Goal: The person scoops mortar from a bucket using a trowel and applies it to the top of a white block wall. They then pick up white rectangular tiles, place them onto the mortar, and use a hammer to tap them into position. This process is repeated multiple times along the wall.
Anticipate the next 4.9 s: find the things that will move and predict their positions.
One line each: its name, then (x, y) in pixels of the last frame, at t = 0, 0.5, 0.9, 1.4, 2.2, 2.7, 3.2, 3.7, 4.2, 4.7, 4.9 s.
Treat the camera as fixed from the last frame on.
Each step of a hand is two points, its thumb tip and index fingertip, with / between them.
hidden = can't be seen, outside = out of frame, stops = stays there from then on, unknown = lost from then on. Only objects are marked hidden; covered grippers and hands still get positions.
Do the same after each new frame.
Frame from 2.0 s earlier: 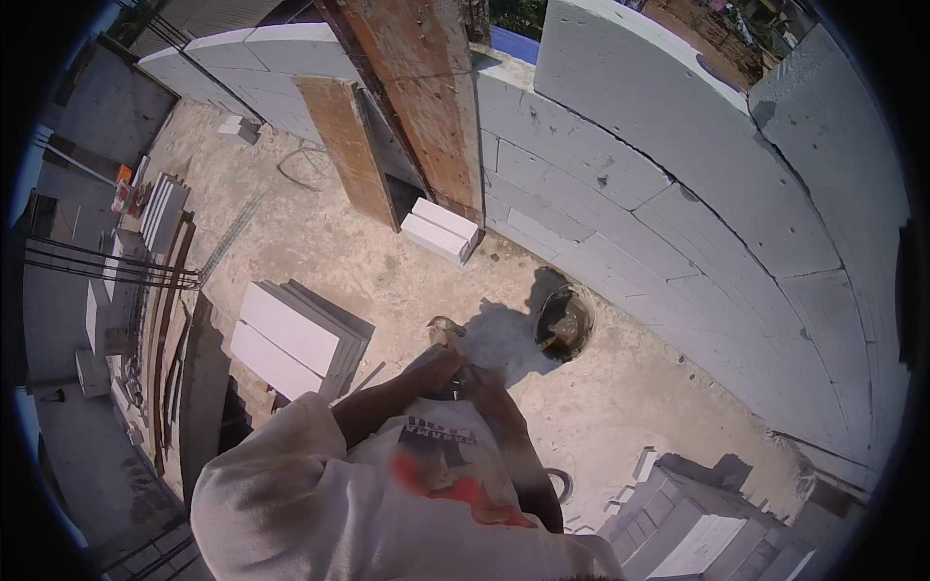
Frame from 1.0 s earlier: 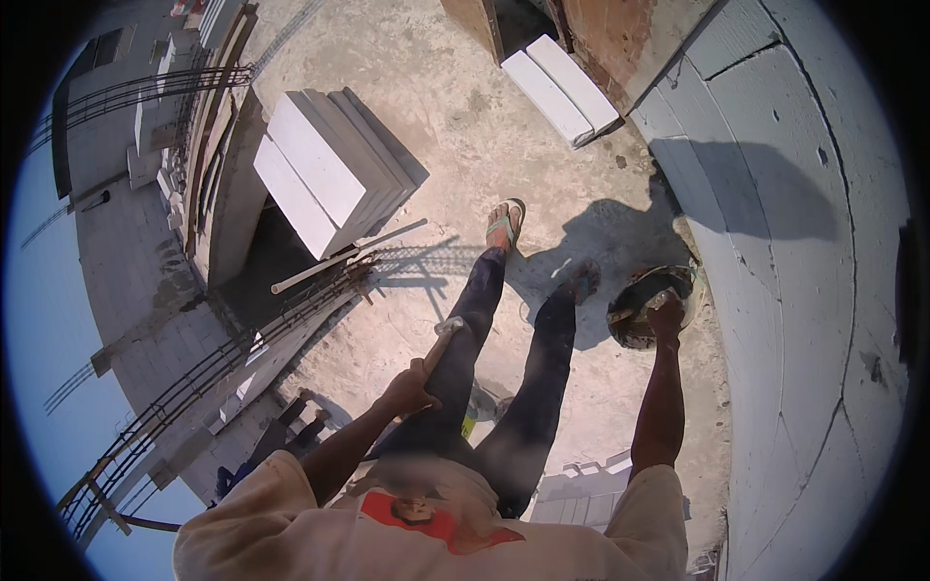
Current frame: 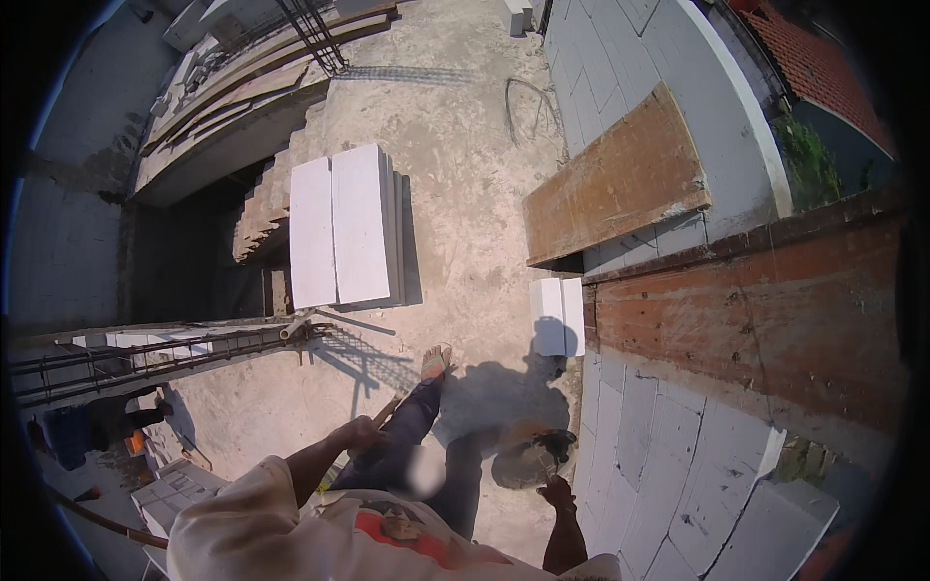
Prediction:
claw hammer with wooden handle: (387, 413) (371, 302) hidden hidden (490, 133) (434, 195) (338, 238) stops
black mortar bucket with yellow handle: (529, 459) (538, 372) (548, 336) (508, 308) (464, 252) (470, 252) (470, 252) (470, 252) (470, 252) (465, 252) (496, 210)
mortar trowel with wooden handle: hidden hidden hidden (474, 283) (453, 229) (460, 232) (460, 232) (460, 232) (449, 239) (434, 225) (473, 216)
left hand: (378, 447)/(380, 440) (365, 321)/(357, 322) (382, 247)/(373, 254) (414, 128)/(409, 127) (474, 111)/(473, 111) (419, 154)/(441, 174) (458, 103)/(489, 111) (458, 112)/(481, 112) (475, 191)/(494, 193) (472, 224)/(480, 224) (506, 188)/(515, 182)
right hand: (535, 489)/(548, 481) (525, 402)/(533, 400) (529, 326)/(533, 333) (478, 297)/(491, 304) (447, 219)/(449, 230) (439, 187)/(441, 181) (352, 218)/(342, 233) (446, 242)/(442, 252) (427, 225)/(423, 230) (414, 209)/(403, 210) (446, 202)/(441, 208)

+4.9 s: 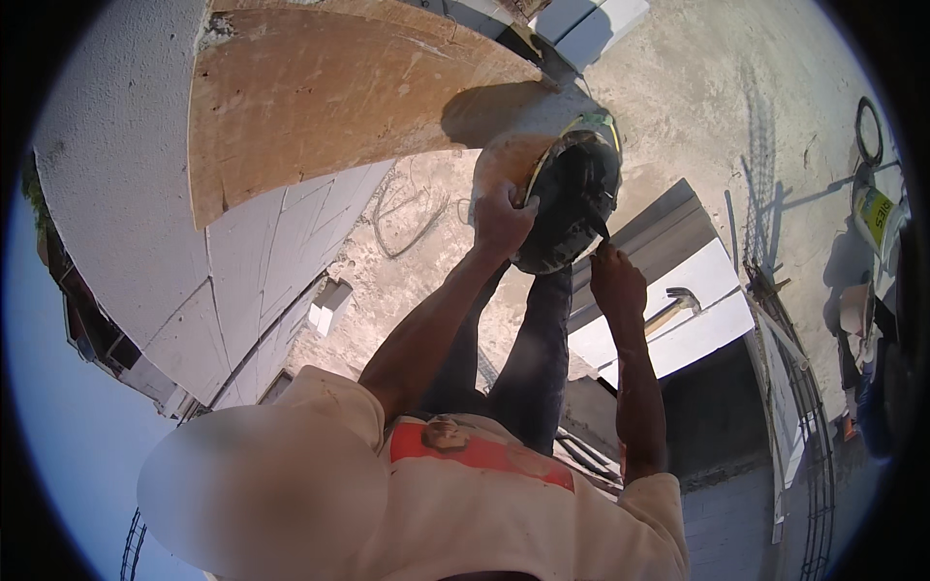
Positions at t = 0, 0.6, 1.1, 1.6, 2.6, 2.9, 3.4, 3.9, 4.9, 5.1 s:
black mortar bucket with yellow handle: (567, 196) (403, 270) (330, 303) (297, 323) (288, 314) (277, 325) (296, 326) (307, 339) (280, 325) (288, 331)
mortar trowel with wooden handle: (597, 221) (453, 343) (250, 408) hidden (282, 360) (320, 369) (241, 393) (154, 297) (298, 399) (266, 395)
left hand: (529, 205)/(513, 200) (352, 260)/(335, 283) (314, 334)/(314, 328) (309, 356)/(308, 362) (294, 343)/(285, 354) (278, 343)/(270, 358) (293, 348)/(294, 354) (314, 366)/(310, 370) (281, 344)/(281, 359) (284, 350)/(291, 360)
right hand: (597, 258)/(606, 257) (483, 357)/(491, 332) (339, 405)/(355, 401) outside (336, 350)/(334, 333) (367, 364)/(367, 341) (303, 396)/(319, 392) (223, 290)/(214, 284) (334, 392)/(347, 374) (319, 397)/(337, 391)

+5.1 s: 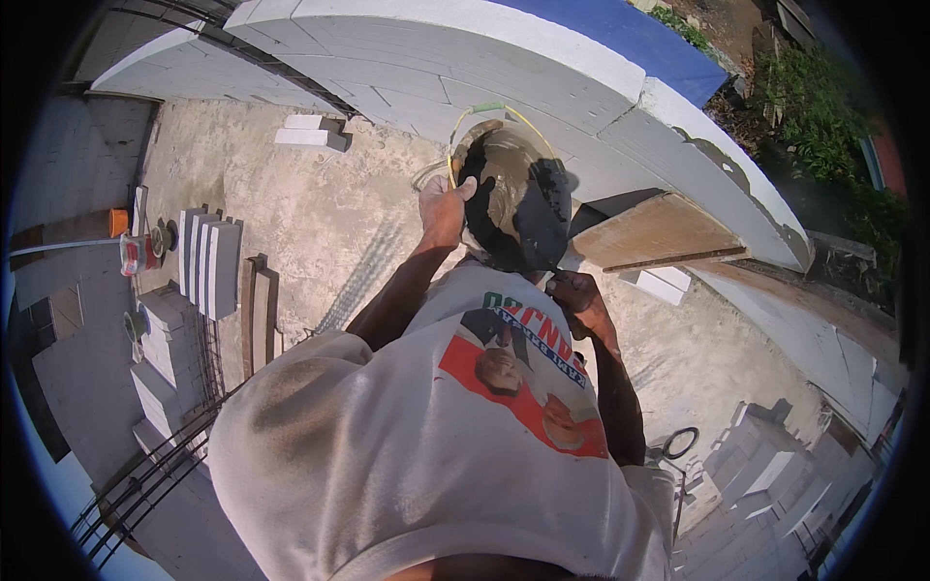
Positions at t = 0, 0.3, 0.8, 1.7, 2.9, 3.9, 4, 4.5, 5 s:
black mortar bucket with yellow handle: (506, 189) (477, 198) (481, 200) (544, 208) (499, 204) (595, 315) (599, 318) (622, 338) (619, 334)
mortar trowel with wooden handle: (545, 229) (676, 184) (793, 238) (535, 256) (729, 174) (571, 332) (576, 337) (647, 355) (647, 355)
left hand: (472, 181)/(458, 190) (448, 207)/(437, 202) (441, 214)/(436, 209) (493, 198)/(488, 196) (457, 212)/(451, 203) (569, 303)/(571, 294) (573, 307)/(575, 298) (603, 330)/(604, 325) (637, 285)/(650, 276)
right hand: (550, 279)/(545, 286) (676, 247)/(679, 237) (783, 271)/(785, 271) (537, 288)/(543, 281) (745, 246)/(753, 240) (569, 340)/(569, 341) (572, 346)/(573, 347) (550, 359)/(557, 369) (557, 358)/(560, 364)

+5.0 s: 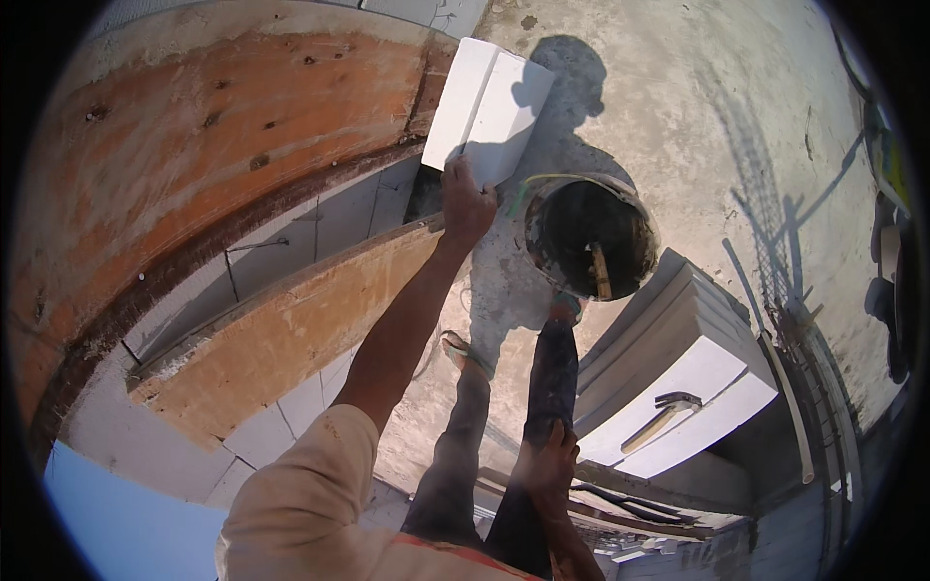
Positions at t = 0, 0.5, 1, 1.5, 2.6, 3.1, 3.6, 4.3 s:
white rectangular block: (507, 121) (513, 121) (507, 123) (425, 315) (103, 460) (79, 414) (64, 387) (72, 466)
left hand: (489, 184)/(469, 156) (538, 148)/(490, 120) (510, 152)/(473, 123) (434, 354)/(387, 308) (114, 536)/(91, 492) (82, 509)/(69, 464) unknown
right hand: (530, 446)/(563, 423) (528, 446)/(560, 423) (523, 440)/(557, 417) (506, 428)/(528, 404) (110, 499)/(104, 449) (81, 444)/(82, 396) (71, 416)/(65, 363) (434, 460)/(455, 443)

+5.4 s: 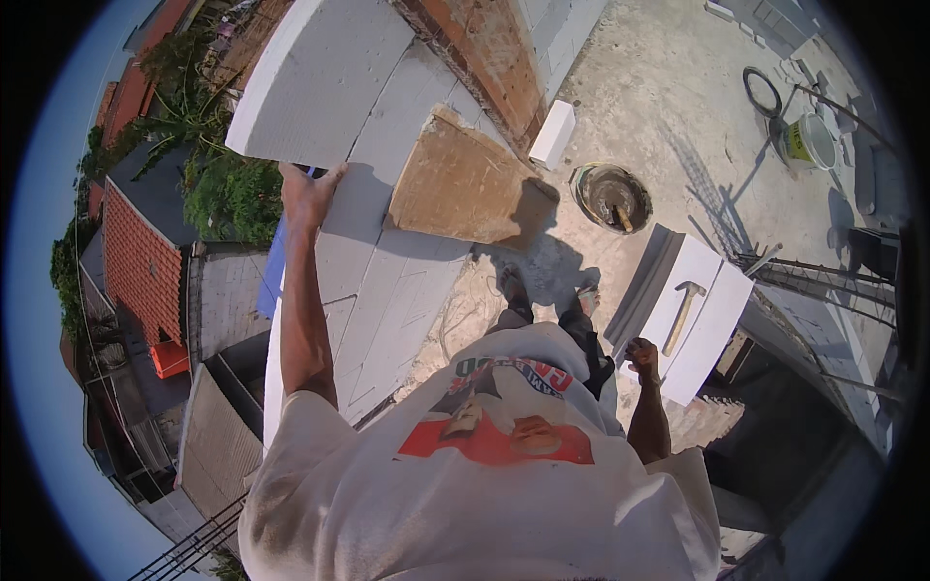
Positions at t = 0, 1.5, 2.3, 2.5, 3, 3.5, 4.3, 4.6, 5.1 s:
claw hammer with wooden handle: (680, 315) (529, 273) (316, 252) (323, 208) (342, 221) (336, 229) outside outside outside
white rectangular block: (317, 80) (326, 78) (357, 67) (358, 69) (353, 73) (339, 75) (331, 66) (331, 67) (320, 86)
left hand: (338, 172)/(294, 165) (304, 70)/(270, 38) (338, 47)/(319, 22) (335, 48)/(317, 25) (333, 49)/(316, 29) (324, 57)/(310, 34) (321, 53)/(310, 35) (328, 49)/(317, 32) (263, 103)/(273, 81)
right hand: (631, 344)/(629, 340) (534, 287)/(541, 297) (359, 251)/(372, 234) (363, 230)/(378, 216) (372, 227)/(383, 211) (362, 253)/(380, 231) outside outside outside

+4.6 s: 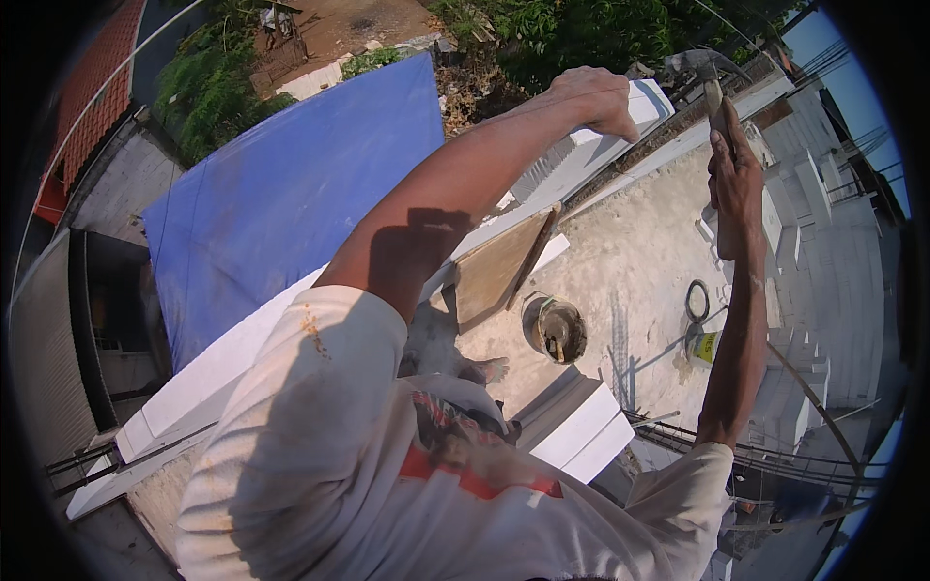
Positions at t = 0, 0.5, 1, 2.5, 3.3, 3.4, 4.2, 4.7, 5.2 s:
claw hammer with wooden handle: (715, 105) (687, 109) (686, 112) (669, 248) (537, 469) (562, 447) (589, 394) stops
white rectangular block: (603, 138) (583, 137) (583, 137) (583, 137) (583, 137) (583, 137) (583, 137) hidden hidden
left hand: (629, 136)/(612, 102) (545, 93)/(544, 79) (527, 202)/(496, 137) (518, 191)/(497, 137) (431, 418)/(409, 411) (430, 424)/(407, 413) (454, 475)/(422, 445) (464, 472)/(426, 444) (456, 470)/(419, 441)
right hand: (711, 137)/(717, 106) (702, 144)/(698, 105) (697, 140)/(697, 104) (638, 261)/(652, 245) (511, 474)/(507, 475) (528, 460)/(527, 461) (557, 375)/(563, 371) (556, 349)/(560, 352) (545, 343)/(545, 346)

